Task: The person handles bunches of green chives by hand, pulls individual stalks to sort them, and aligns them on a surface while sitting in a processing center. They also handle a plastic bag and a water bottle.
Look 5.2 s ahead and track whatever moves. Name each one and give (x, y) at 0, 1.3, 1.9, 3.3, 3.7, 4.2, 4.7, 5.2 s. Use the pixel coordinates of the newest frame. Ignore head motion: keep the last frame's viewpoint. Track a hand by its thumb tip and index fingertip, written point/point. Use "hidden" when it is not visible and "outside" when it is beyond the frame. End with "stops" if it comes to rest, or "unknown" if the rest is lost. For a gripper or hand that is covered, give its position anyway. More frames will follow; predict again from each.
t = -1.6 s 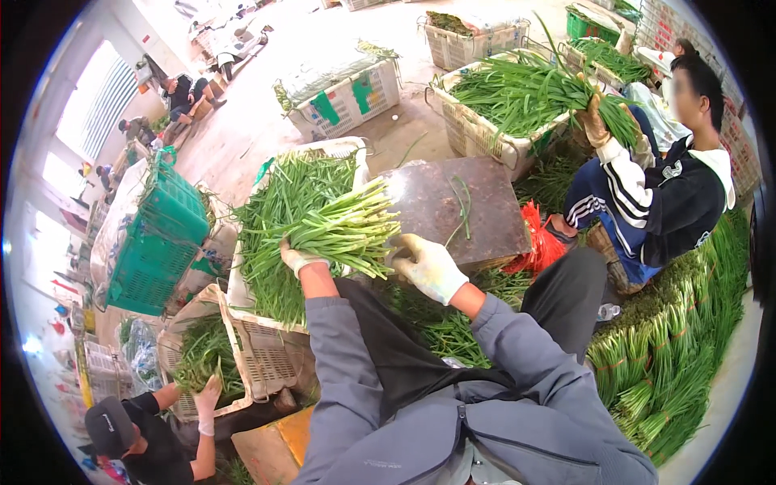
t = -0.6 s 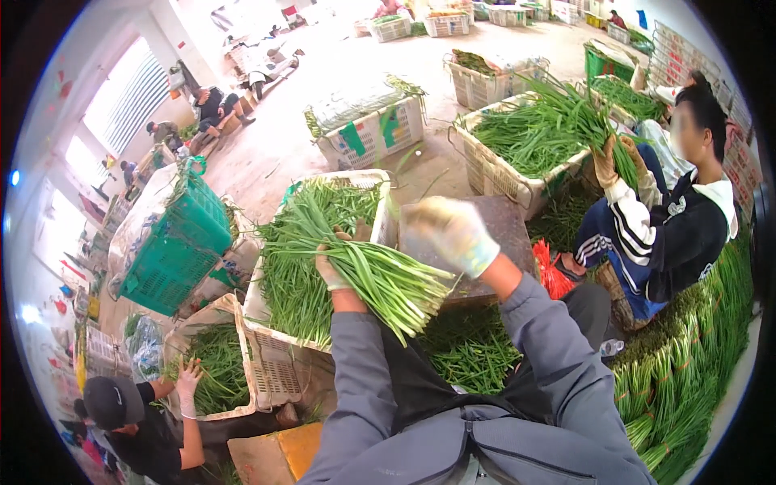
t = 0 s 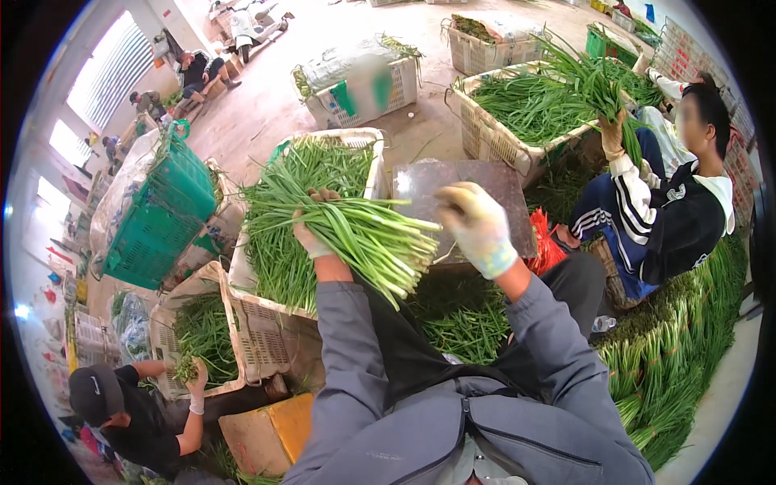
bunch of green chives: (349, 230) (350, 210) (331, 216) (335, 232) (352, 225) (365, 213) (382, 204) (426, 176)
left hand: (298, 204)/(312, 192) (293, 212)/(307, 196) (282, 223)/(295, 204) (286, 212)/(295, 186) (316, 200)/(329, 172) (341, 194)/(352, 163) (367, 191)/(390, 167) (431, 192)/(454, 164)
right hand: (445, 208)/(442, 196) (386, 230)/(383, 225) (489, 240)/(477, 235) (447, 202)/(432, 203) (432, 237)/(434, 231) (457, 244)/(455, 240) (437, 275)/(427, 223) (450, 292)/(459, 232)

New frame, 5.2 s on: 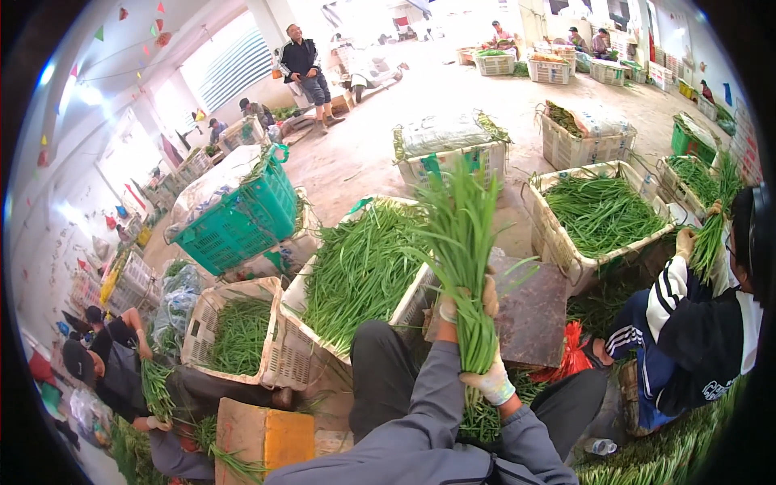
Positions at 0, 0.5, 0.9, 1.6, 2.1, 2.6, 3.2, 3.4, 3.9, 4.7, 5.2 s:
bunch of green chives: (467, 273) (526, 278) (524, 309) (495, 298) (503, 310) (500, 300) (501, 312) stops
left hand: (461, 290)/(491, 269) (509, 269)/(485, 265) (507, 336)/(507, 348) (499, 347)/(495, 334) (492, 345)/(478, 338) (495, 353)/(487, 342) (490, 343)/(474, 338) (480, 337)/(463, 330) (503, 339)/(477, 304) (500, 335)/(479, 303) (476, 330)/(450, 315)
right hand: (457, 378)/(486, 329) (510, 331)/(505, 329) (511, 342)/(507, 345) (497, 337)/(505, 337) (508, 351)/(523, 353) (495, 317)/(494, 316) (507, 337)/(506, 336) (504, 358)/(506, 353) (479, 407)/(477, 406) (497, 382)/(501, 381) (523, 360)/(525, 364)

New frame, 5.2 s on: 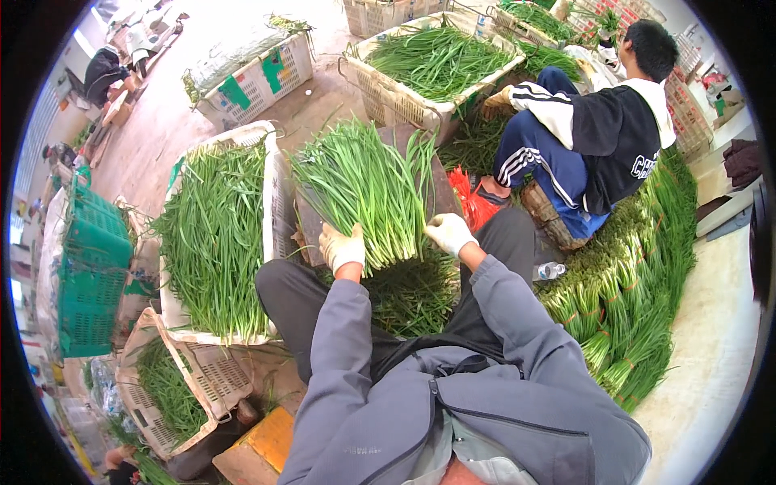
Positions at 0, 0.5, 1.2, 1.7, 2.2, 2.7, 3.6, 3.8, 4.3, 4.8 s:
bunch of green chives: (370, 194) (376, 184) (364, 191) (373, 184) (375, 184) (372, 181) (381, 176) (372, 188) (377, 183) (370, 191)
left hand: (358, 225)/(322, 225) (391, 227)/(363, 220) (349, 233)/(346, 226) (373, 228)/(340, 222) (379, 223)/(340, 219) (391, 225)/(339, 209) (398, 224)/(350, 204) (389, 227)/(340, 207) (383, 215)/(339, 212) (386, 227)/(352, 201)
right hand: (425, 230)/(429, 232) (399, 231)/(418, 222) (384, 246)/(383, 241) (385, 256)/(385, 253) (417, 226)/(412, 221) (416, 244)/(415, 242) (403, 254)/(408, 249) (395, 289)/(393, 280) (415, 214)/(443, 194) (389, 273)/(390, 252)

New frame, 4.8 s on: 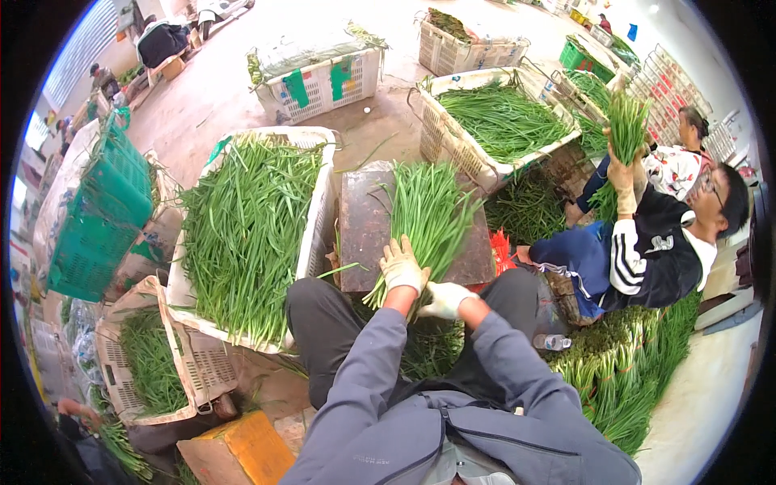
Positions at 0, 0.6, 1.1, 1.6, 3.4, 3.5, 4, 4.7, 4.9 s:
bunch of green chives: (422, 230) (433, 227) (436, 228) (435, 229) (438, 228) (435, 228) (421, 226) (435, 227) (440, 223)
left hand: (427, 269)/(401, 234) (438, 275)/(416, 241) (436, 276)/(419, 245) (437, 276)/(419, 246) (443, 276)/(435, 247) (441, 275)/(434, 247) (443, 264)/(429, 240) (440, 281)/(434, 257) (441, 281)/(436, 255)
right hand: (419, 314)/(423, 294) (432, 234)/(437, 231) (416, 199)/(415, 196) (423, 194)/(428, 190) (450, 234)/(450, 233) (438, 243)/(443, 244) (408, 279)/(417, 282) (423, 262)/(441, 260) (416, 259)/(430, 255)

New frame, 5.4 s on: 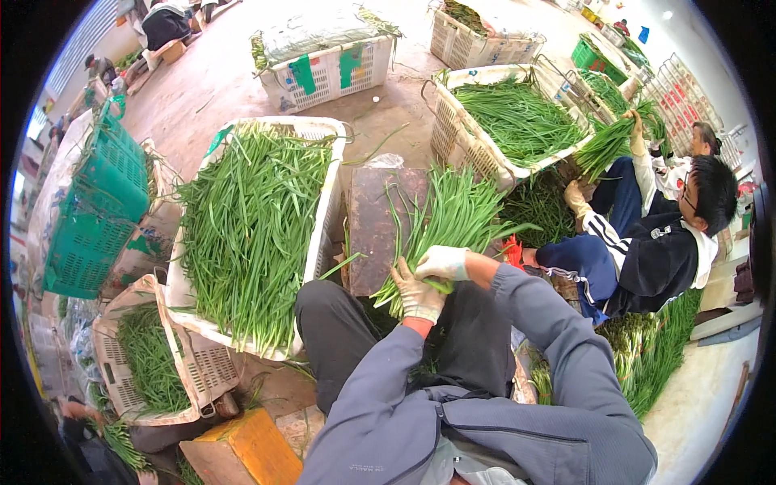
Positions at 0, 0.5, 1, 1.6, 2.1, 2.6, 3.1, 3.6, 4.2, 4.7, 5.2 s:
bunch of green chives: (444, 230) (453, 239) (429, 247) (426, 248) (436, 250) (412, 261) (405, 254) (367, 252) (357, 268) (360, 252) (350, 245)
left hand: (443, 280)/(429, 259) (449, 288)/(441, 258) (376, 242)/(370, 236) (396, 276)/(388, 270) (401, 289)/(403, 283) (407, 291)/(410, 292) (427, 294)/(424, 276) (388, 283)/(383, 237) (373, 278)/(378, 254) (382, 276)/(390, 247) (356, 257)/(369, 231)
right hand: (417, 278)/(428, 282) (437, 154)/(450, 108) (444, 301)/(446, 294) (421, 280)/(410, 278) (423, 286)/(413, 287) (406, 318)/(411, 303) (430, 325)/(440, 302) (468, 320)/(465, 301) (514, 322)/(492, 316) (464, 319)/(469, 283) (484, 370)/(473, 352)

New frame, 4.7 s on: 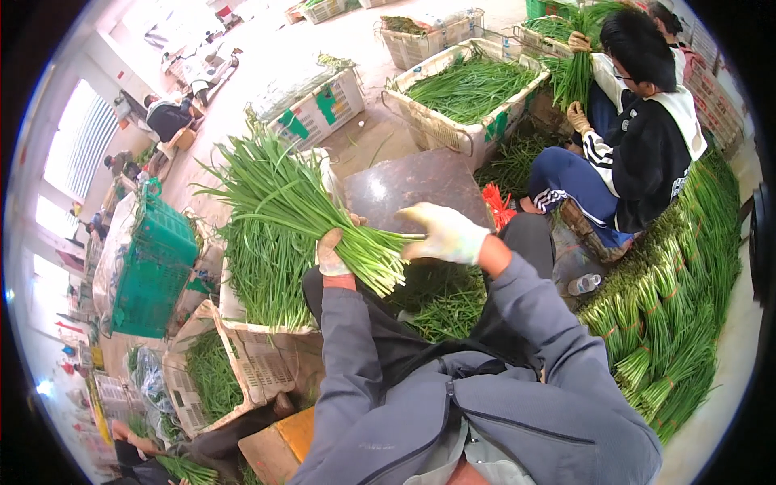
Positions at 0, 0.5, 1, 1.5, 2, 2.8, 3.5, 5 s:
bunch of green chives: (313, 215) (310, 214) (415, 170) (404, 142) (450, 157) (501, 164) (495, 171) (347, 244)
left hand: (338, 230)/(342, 211) (321, 224)/(328, 206) (386, 187)/(411, 179) (431, 225)/(383, 184) (395, 229)/(384, 213) (397, 276)/(393, 258) (415, 268)/(415, 264) (338, 251)/(339, 240)
right hand: (411, 246)/(404, 216) (476, 305)/(461, 291) (404, 211)/(396, 189) (396, 192)/(399, 170) (437, 176)/(433, 159) (505, 165)/(478, 159) (504, 174)/(467, 154) (520, 316)/(522, 307)

